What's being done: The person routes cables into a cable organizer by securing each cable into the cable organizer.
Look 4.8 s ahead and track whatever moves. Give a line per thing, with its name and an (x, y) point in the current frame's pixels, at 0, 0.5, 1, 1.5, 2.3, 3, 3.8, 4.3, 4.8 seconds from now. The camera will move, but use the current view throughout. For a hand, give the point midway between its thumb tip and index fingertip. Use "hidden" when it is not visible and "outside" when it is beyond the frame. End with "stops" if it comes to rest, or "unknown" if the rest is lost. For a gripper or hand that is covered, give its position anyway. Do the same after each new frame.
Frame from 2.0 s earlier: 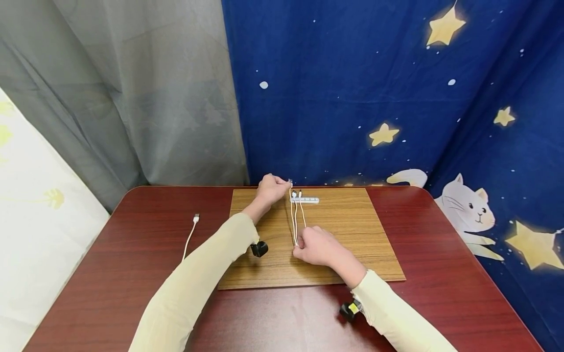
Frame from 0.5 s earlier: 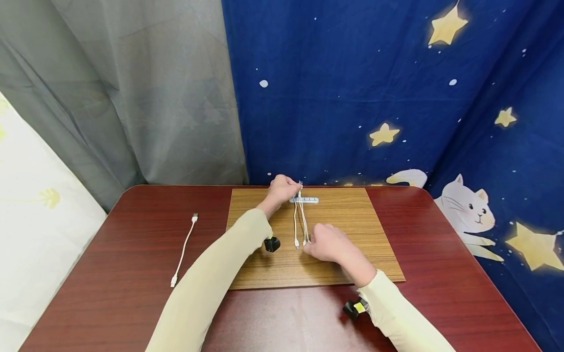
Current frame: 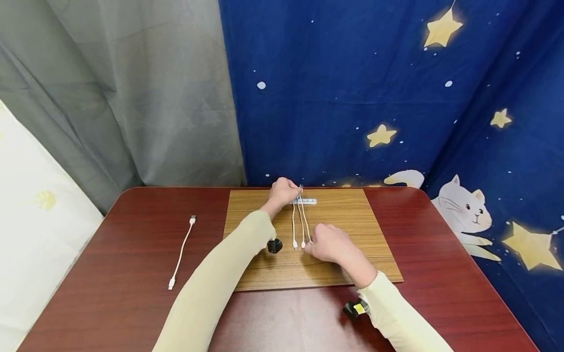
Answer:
left hand: (295, 192) (296, 193) (297, 195) (298, 196) (297, 194) (285, 185) (263, 194) (235, 203) (212, 211)
right hand: (308, 249) (310, 248) (312, 248) (313, 248) (313, 248) (312, 243) (296, 242) (285, 243) (273, 245)

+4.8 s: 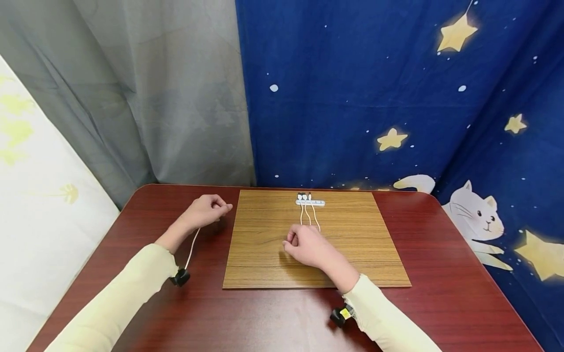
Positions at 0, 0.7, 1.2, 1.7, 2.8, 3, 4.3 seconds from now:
white USB cable: (191, 249) (191, 249) (191, 249) (191, 249) (193, 246) (194, 245) (201, 240)
left hand: (222, 209) (194, 212) (187, 214) (189, 216) (198, 219) (197, 218) (192, 210)
right hand: (281, 244) (254, 254) (213, 265) (185, 279) (183, 282) (184, 283) (199, 274)

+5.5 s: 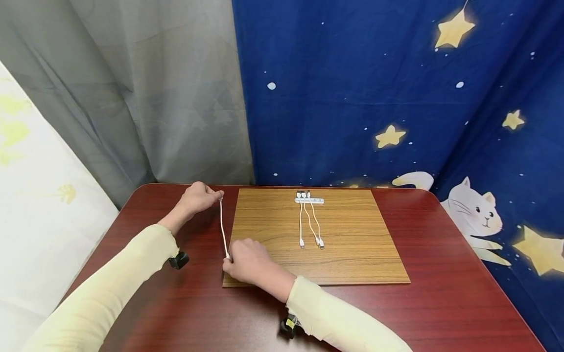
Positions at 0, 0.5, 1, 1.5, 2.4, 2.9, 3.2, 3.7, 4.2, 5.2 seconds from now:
white USB cable: (222, 228) (230, 225) (240, 224) (246, 222) (254, 221) (259, 221) (263, 221) (269, 219) (275, 217) (281, 216)
left hand: (211, 200) (221, 197) (229, 197) (236, 196) (247, 196) (251, 196) (255, 194) (261, 192) (267, 191) (271, 189)
right hand: (226, 264) (234, 261) (244, 260) (250, 259) (257, 257) (260, 257) (264, 255) (270, 254) (275, 252) (281, 250)

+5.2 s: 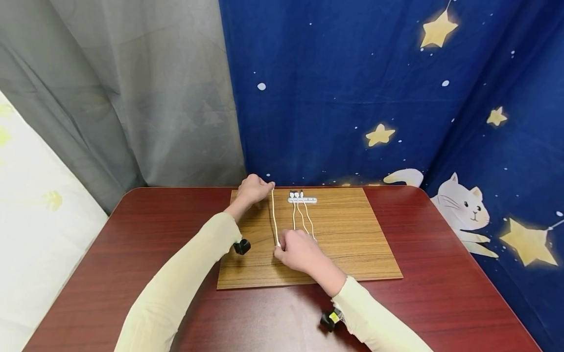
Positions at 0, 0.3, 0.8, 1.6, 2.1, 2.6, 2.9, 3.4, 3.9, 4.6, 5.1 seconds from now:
white USB cable: (274, 216) (275, 217) (280, 218) (285, 217) (287, 217) (290, 218) (292, 218) (294, 217) (296, 217) (298, 217) (300, 217)
left hand: (264, 190) (268, 190) (273, 192) (278, 188) (282, 189) (286, 189) (287, 189) (289, 189) (290, 190) (294, 189) (295, 190)
right hand: (276, 250) (277, 252) (279, 253) (282, 253) (284, 253) (289, 253) (291, 252) (293, 251) (296, 251) stops

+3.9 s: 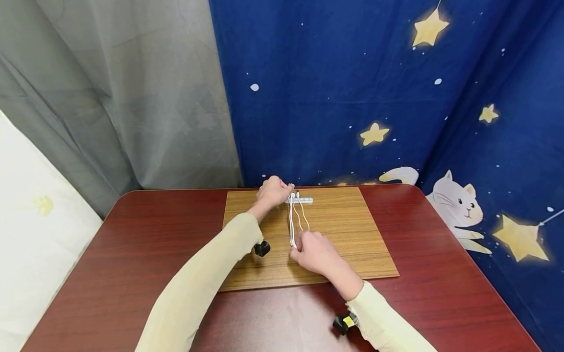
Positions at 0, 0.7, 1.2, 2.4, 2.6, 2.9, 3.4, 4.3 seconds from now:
white USB cable: (292, 217) (294, 218) (296, 218) (306, 217) stops
left hand: (286, 190) (289, 190) (291, 190) (296, 191) stops
right hand: (292, 251) (294, 250) (296, 251) (307, 248) (309, 247) stops

